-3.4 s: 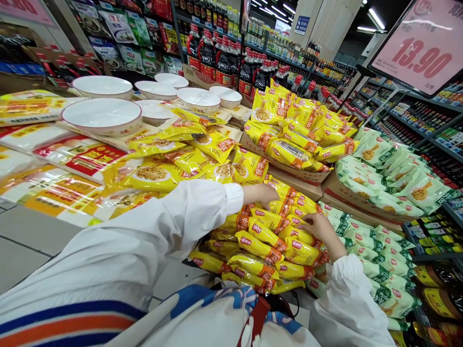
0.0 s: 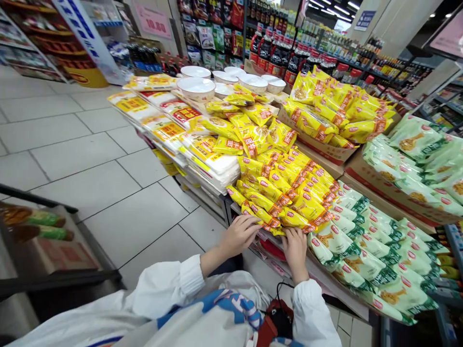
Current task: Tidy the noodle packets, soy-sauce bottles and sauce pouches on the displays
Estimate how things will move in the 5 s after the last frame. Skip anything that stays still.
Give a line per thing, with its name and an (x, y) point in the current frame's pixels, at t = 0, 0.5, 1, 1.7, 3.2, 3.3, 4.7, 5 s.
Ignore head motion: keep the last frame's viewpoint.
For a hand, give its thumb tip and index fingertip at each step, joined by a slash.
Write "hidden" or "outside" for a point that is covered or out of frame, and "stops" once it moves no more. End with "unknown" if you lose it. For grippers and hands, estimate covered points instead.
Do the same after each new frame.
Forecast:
left hand: (256, 231)/(263, 229) (243, 214)/(244, 194) (237, 207)/(252, 191) (247, 168)/(259, 163) unknown
right hand: (284, 236)/(281, 230) (277, 228)/(281, 225) (272, 214)/(286, 217) (271, 189)/(267, 183) (283, 193)/(276, 187) (284, 195)/(277, 190) (262, 184)/(260, 173) (258, 182)/(260, 176)

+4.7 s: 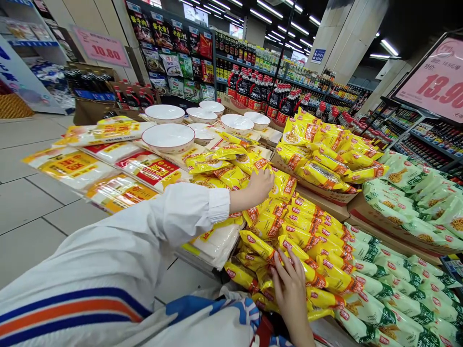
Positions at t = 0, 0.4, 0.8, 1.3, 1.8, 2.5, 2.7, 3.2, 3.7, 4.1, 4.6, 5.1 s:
yellow noodle packet: (253, 204) (254, 200) (258, 187) (231, 219) (245, 263) (261, 264) (258, 242) stops
yellow noodle packet: (283, 185) (283, 185) (283, 185) (283, 185) (283, 185) (283, 185) (283, 185) (283, 185) (283, 185) (283, 186) (272, 198) (273, 197)
left hand: (268, 194)/(269, 180) (260, 204)/(252, 185) (249, 186)/(245, 174) (221, 233)/(226, 213) (226, 279)/(243, 255) (229, 263)/(238, 223) (242, 240)/(251, 220) (245, 233)/(256, 232) (267, 199)/(276, 196) (276, 197)/(285, 178) (277, 179)/(277, 174) (269, 195)/(273, 191)
right hand: (277, 269)/(273, 253) (272, 267)/(273, 256) (266, 251)/(268, 247) (274, 220)/(276, 220) (281, 230)/(276, 233) (267, 276)/(270, 261) (268, 255)/(272, 245) (278, 241)/(271, 241) (259, 268)/(253, 264) (246, 285)/(243, 275) (242, 279)/(248, 257) (245, 264)/(246, 257)

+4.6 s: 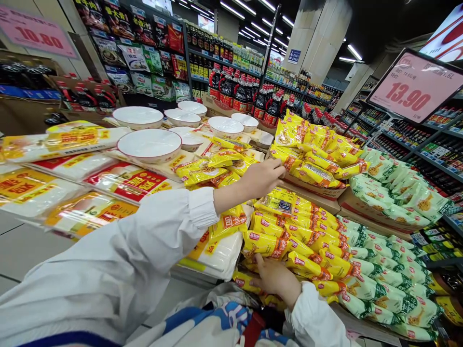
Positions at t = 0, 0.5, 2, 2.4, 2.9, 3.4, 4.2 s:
yellow noodle packet: (263, 244) (263, 244) (264, 261) (269, 265) (269, 260) (256, 262) hidden
left hand: (281, 183)/(280, 178) (270, 199)/(273, 194) (251, 275)/(262, 262) (258, 267)/(270, 258) (260, 280)/(273, 248) (234, 254)/(246, 246) (182, 200)/(203, 187)
right hand: (254, 284)/(256, 262) (257, 269)/(255, 262) (290, 280)/(289, 274) (293, 275)/(290, 272) (289, 279)/(288, 269) (273, 281)/(274, 269) (242, 239)/(248, 225)

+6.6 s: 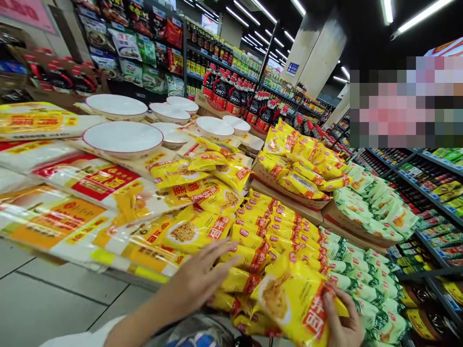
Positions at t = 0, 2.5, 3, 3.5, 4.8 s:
yellow noodle packet: (197, 229) (241, 250) (240, 283) (263, 189) (254, 192)
yellow noodle packet: hidden (189, 229) (189, 229) (205, 234) (209, 224)
left hand: (213, 267)/(237, 258) (239, 264)/(236, 240) (229, 262)/(251, 259) (191, 229)/(202, 213) (204, 249)/(203, 213)
right hand: (322, 293)/(326, 291) (291, 296)/(289, 280) (267, 259)/(255, 253) (266, 187)/(268, 183) unknown

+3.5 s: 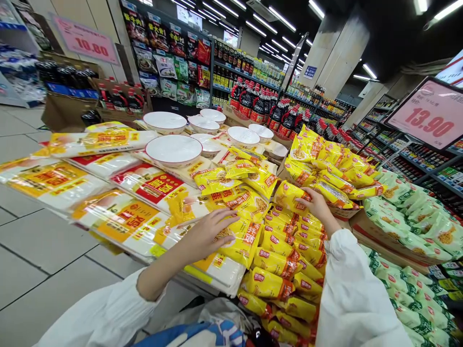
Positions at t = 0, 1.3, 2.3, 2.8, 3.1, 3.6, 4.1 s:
yellow noodle packet: (241, 239) (248, 230) (288, 208) (288, 209) (295, 199) stops
yellow noodle packet: (247, 201) (247, 201) (244, 208) (250, 207) (286, 211) (289, 212) (284, 233)
left hand: (232, 234)/(241, 220) (243, 253)/(241, 220) (242, 215)/(233, 205) (252, 214)/(242, 208) (277, 219)/(267, 198) (289, 208)/(298, 202) (288, 213)/(288, 209)

